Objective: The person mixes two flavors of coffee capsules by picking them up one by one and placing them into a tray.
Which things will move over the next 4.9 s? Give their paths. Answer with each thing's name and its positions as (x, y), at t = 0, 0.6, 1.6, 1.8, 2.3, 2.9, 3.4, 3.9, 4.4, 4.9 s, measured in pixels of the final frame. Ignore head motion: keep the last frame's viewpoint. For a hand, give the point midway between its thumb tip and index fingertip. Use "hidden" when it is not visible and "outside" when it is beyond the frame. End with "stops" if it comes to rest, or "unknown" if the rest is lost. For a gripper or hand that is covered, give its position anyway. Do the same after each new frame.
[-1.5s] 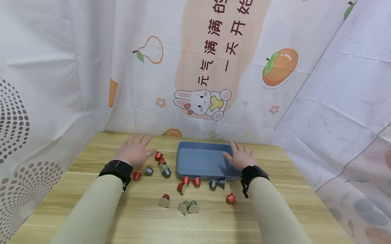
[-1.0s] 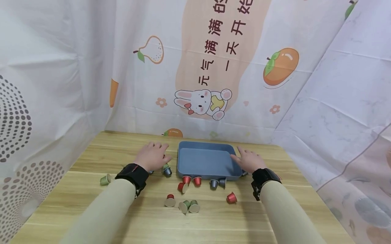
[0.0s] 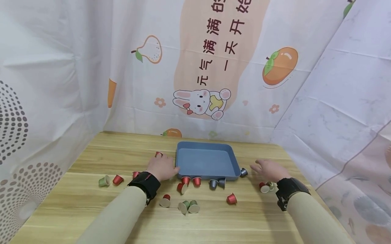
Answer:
blue rectangular tray: (207, 161) (200, 163) (194, 167) (193, 168) (192, 170) stops
green coffee capsule: (272, 186) (272, 186) hidden hidden (259, 167) (227, 165) (221, 177) (218, 184) stops
left hand: (177, 167) (171, 170) (165, 175) (163, 177) (161, 180) (159, 177) (158, 179) (158, 181) stops
right hand: (258, 167) (269, 180) (272, 185) (272, 184) (260, 171) (229, 169) (222, 183) (221, 187) stops

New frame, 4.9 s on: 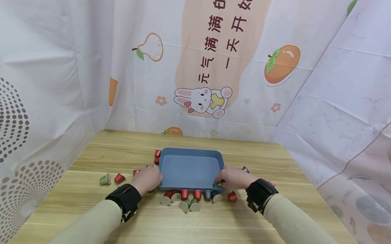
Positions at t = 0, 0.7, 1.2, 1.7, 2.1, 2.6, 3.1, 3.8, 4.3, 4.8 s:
dark blue coffee capsule: (246, 169) (246, 169) (246, 169) (246, 169) (246, 169) (243, 172) (243, 173) (240, 165) (234, 160) (228, 160)
right hand: (222, 188) (221, 181) (233, 166) (250, 165) (251, 170) (246, 173) (248, 176) (243, 168) (237, 164) (230, 163)

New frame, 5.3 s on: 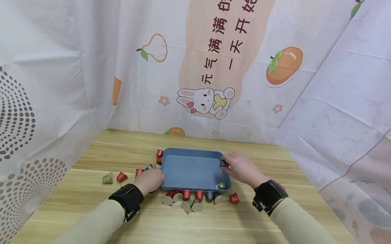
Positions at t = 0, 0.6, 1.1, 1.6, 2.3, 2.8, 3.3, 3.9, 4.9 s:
dark blue coffee capsule: (224, 163) (215, 172) (212, 179) (211, 182) stops
right hand: (226, 167) (218, 175) (215, 182) (215, 185) (215, 186) (220, 183) (235, 179) (254, 182) (266, 186)

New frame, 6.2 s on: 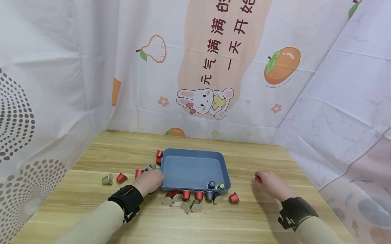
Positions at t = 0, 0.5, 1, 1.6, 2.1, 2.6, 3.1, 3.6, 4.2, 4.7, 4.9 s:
red coffee capsule: (258, 179) (251, 172) (243, 167) (230, 165) (218, 167) (209, 171) (204, 176) (201, 182) (202, 183) stops
right hand: (261, 183) (252, 175) (244, 171) (231, 168) (218, 171) (209, 175) (205, 179) (203, 185) (203, 186) (203, 187) (203, 184)

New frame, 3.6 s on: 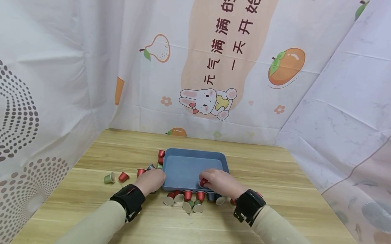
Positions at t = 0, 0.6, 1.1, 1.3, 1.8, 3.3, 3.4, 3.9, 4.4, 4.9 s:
red coffee capsule: (233, 201) (233, 201) (233, 201) (233, 201) (233, 201) (236, 200) (236, 200) (237, 200) (238, 194) (234, 182)
right hand: (205, 185) (205, 187) (205, 187) (205, 184) (217, 181) (238, 204) (238, 204) (239, 204) (239, 197) (236, 187)

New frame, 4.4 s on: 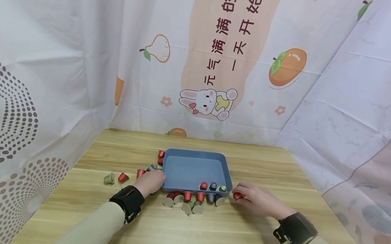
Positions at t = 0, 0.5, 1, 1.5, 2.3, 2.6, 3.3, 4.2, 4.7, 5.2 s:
red coffee capsule: (238, 196) (233, 184) (226, 177) (214, 175) (198, 178) (197, 180) (195, 182) stops
right hand: (238, 199) (235, 189) (228, 182) (216, 179) (201, 181) (200, 182) (199, 185) (198, 188) (198, 187) (200, 186)

